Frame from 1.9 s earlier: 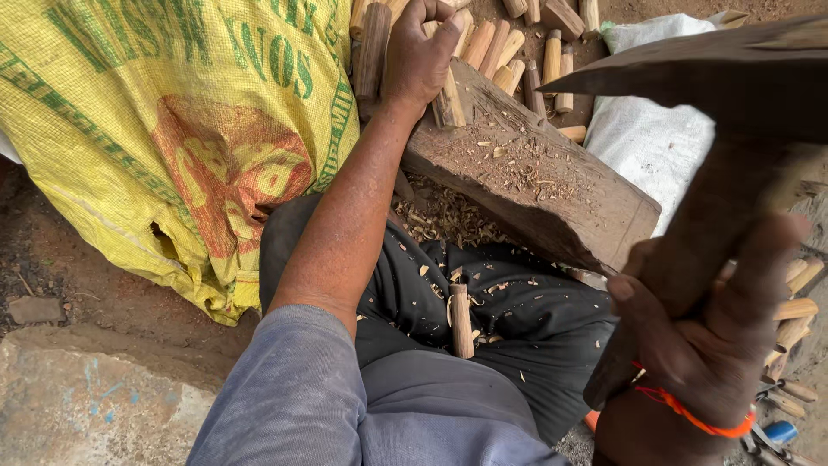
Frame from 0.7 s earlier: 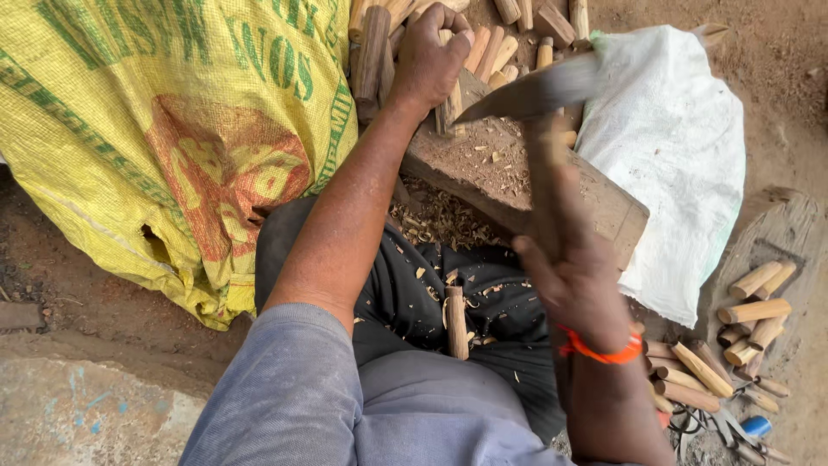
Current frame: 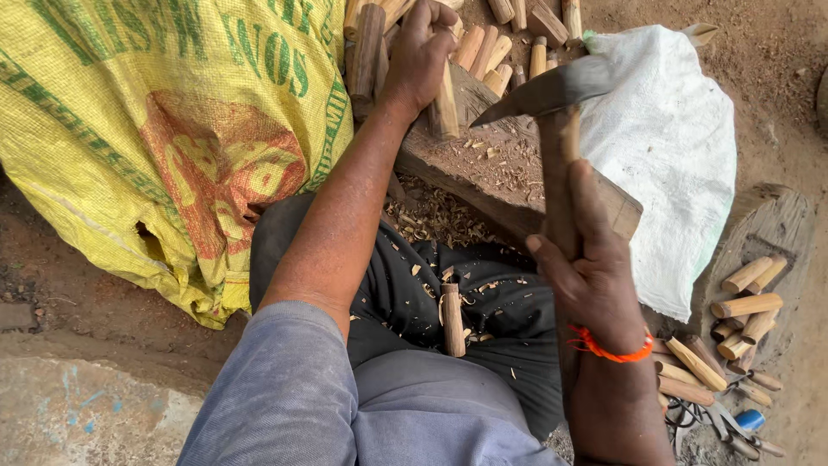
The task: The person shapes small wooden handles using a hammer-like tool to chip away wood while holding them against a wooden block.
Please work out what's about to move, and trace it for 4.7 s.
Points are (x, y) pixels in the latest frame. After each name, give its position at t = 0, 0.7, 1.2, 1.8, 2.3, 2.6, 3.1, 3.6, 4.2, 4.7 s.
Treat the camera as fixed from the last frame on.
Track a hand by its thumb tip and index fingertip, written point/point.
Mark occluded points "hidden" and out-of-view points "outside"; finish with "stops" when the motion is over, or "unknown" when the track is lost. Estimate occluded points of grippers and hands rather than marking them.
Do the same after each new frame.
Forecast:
long-handled adze: (560, 194) (539, 208) (541, 212) (580, 208) (553, 217) (524, 221) (534, 232) (555, 296) (522, 323) (522, 323)
pale yellow wooden handle: (442, 97) (460, 117) (464, 118) (457, 111) (459, 121) (457, 124) (454, 118) (437, 117) (584, 393) (651, 437)
left hand: (449, 41)/(450, 29) (469, 45)/(477, 31) (475, 39)/(481, 28) (476, 62)/(494, 11) (462, 60)/(474, 18) (470, 64)/(475, 20) (448, 54)/(464, 40) (468, 133)/(428, 116) (491, 330)/(497, 290) (376, 285)/(368, 256)
right hand: (537, 243)/(581, 169) (534, 261)/(568, 187) (520, 253)/(552, 177) (546, 253)/(599, 173) (528, 264)/(574, 195) (525, 261)/(551, 196) (520, 264)/(565, 193) (563, 319)/(610, 284) (639, 408)/(639, 384) outside

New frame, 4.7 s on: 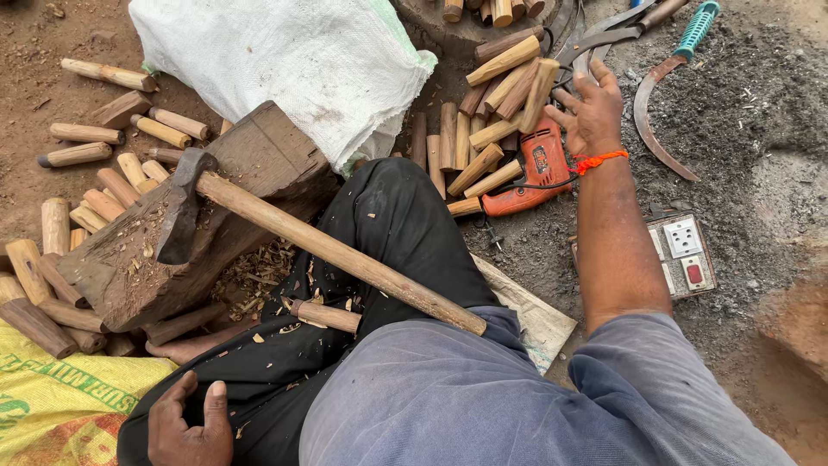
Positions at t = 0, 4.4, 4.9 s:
right hand: (576, 75)/(594, 57) (634, 172)/(654, 162) (627, 181)/(627, 169)

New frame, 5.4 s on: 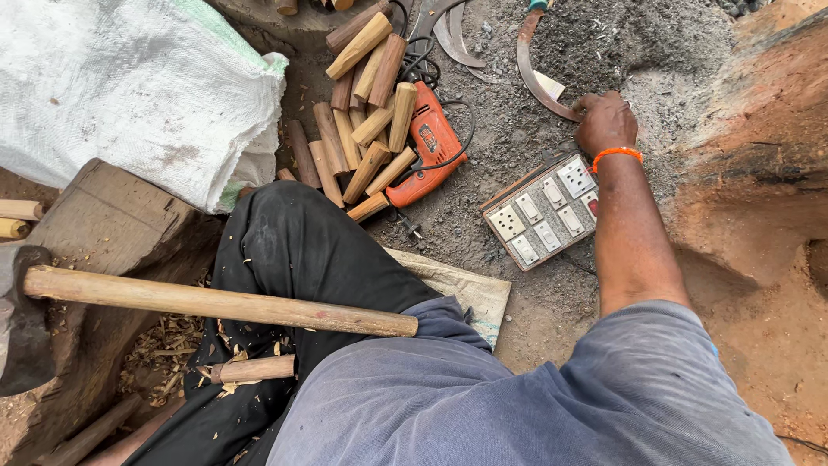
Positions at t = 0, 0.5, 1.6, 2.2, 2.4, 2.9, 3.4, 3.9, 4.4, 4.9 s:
white woven sack: (142, 97) (142, 97) (108, 148) (23, 142) (33, 100) (129, 95) (44, 57) outside (16, 101) (96, 113)
left hand: (80, 410)/(72, 420) outside outside outside outside (11, 41)/outside outside outside (53, 131)/(50, 116) (163, 174)/(161, 161)
right hand: (581, 127)/(575, 105) (335, 231)/(322, 199) (251, 143)/(210, 135) (311, 183)/(314, 185) (330, 198)/(329, 190) (354, 212)/(341, 201) (311, 203)/(307, 192) (282, 194)/(270, 171) (231, 110)/(186, 93) (296, 182)/(273, 112)

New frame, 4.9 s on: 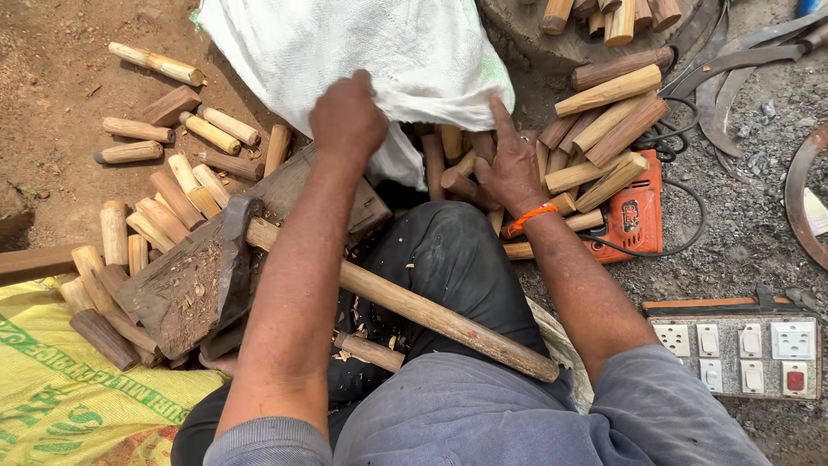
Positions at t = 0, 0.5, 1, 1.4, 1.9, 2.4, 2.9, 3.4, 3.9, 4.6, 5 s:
white woven sack: (362, 52) (348, 77) stops
golden wooden handle: hidden hidden hidden (469, 148) (346, 140) (490, 198) hidden hidden hidden hidden hidden
reddish-brown wooden handle: hidden hidden hidden (482, 182) (506, 163) (545, 181) (425, 230) (521, 127) (521, 127) (521, 127) hidden
grey-brown wooden handle: hidden hidden (483, 176) (512, 184) (531, 198) (567, 224) (498, 215) (555, 131) hidden hidden hidden
left hand: (364, 108)/(365, 95) (440, 113)/(438, 86) (474, 129)/(451, 93) (463, 161)/(467, 130) (310, 128)/(345, 106) (477, 177)/(450, 122) (463, 231)/(438, 178) (456, 162)/(438, 114) (350, 255)/(341, 219) (404, 132)/(400, 98) (299, 159)/(175, 103)
right hand: (477, 159)/(494, 87) (464, 186)/(467, 152) (485, 188)/(475, 163) (493, 188)/(496, 165) (511, 178)/(519, 140) (545, 209)/(563, 163) (498, 193)/(482, 149) (536, 110)/(572, 56) (468, 137)/(445, 112) (457, 170)/(470, 136) (427, 141)/(440, 112)

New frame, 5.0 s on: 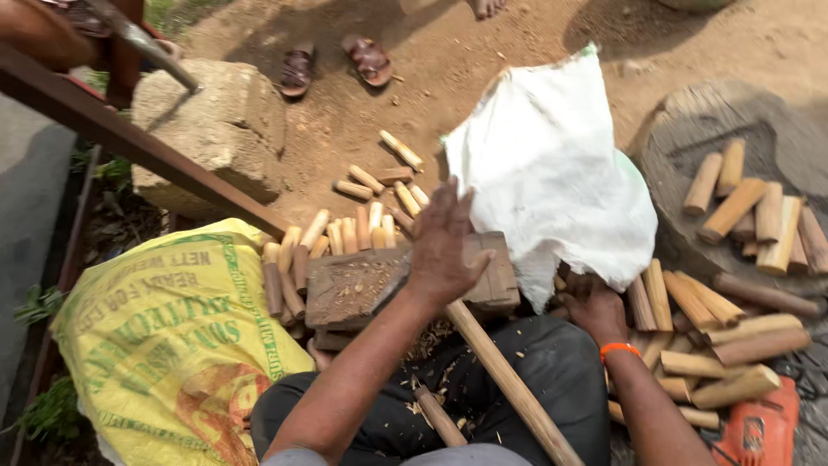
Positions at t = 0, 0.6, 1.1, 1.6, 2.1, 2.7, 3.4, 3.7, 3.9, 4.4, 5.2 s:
pinkish-brown notched wooden handle: (440, 418) (440, 418) (440, 418) (440, 418) (440, 418) (440, 418) (429, 401) (441, 406) (396, 317) (327, 356) (447, 447)
tan faceted wooden handle: hidden hidden (622, 322) (573, 374) (463, 371) (607, 319) hidden hidden hidden hidden hidden
dark brown drilled wooden handle: hidden hidden (605, 330) (585, 414) (460, 407) (373, 390) (411, 412) (428, 422) (382, 325) (309, 354) (428, 377)
left hand: (491, 252)/(463, 187) (533, 268)/(543, 139) (467, 408)/(465, 358) (537, 447)/(517, 354) (483, 411)/(462, 355) (382, 365)/(381, 350) (447, 397)/(446, 395) (436, 423)/(434, 398) (414, 340)/(397, 309) (349, 363)/(338, 312) (436, 382)/(440, 353)
right hand: (557, 295)/(576, 281) (553, 321)/(556, 264) (604, 352)/(632, 327) (567, 430)/(583, 391) (450, 406)/(457, 366) (592, 342)/(606, 339) (552, 422)/(502, 326) outside (434, 105)/(355, 69) outside/(471, 374) (646, 155)/(543, 160)

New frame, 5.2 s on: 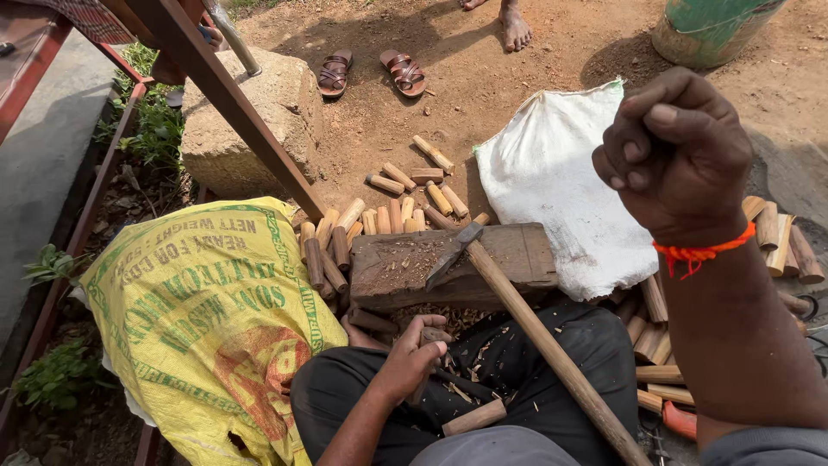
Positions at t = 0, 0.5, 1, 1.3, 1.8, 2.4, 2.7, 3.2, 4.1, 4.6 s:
long-handled adze: (541, 339) (541, 339) (541, 339) (541, 339) (524, 318) (482, 295) (484, 239) (453, 243) (416, 283) (413, 285)
dark brown drilled wooden handle: (431, 344) (351, 252) (340, 249) (342, 259) (327, 255) (331, 255) (330, 258) (337, 255) stops
left hand: (442, 346)/(440, 324) (346, 263)/(324, 250) (335, 242)/(353, 245) (325, 247)/(351, 237) (318, 244)/(335, 238) (318, 220)/(319, 229) (311, 224)/(318, 229) (323, 225)/(306, 221) (330, 228)/(316, 225) (328, 226)/(319, 223)
right hand: (705, 111)/(625, 111) (550, 234)/(519, 213) (493, 235)/(485, 254) (586, 178)/(519, 165) (485, 318)/(484, 264) (450, 311)/(437, 256) (438, 296)/(434, 223) (416, 281)/(410, 220) (392, 303)/(368, 248) (394, 302)/(364, 248)

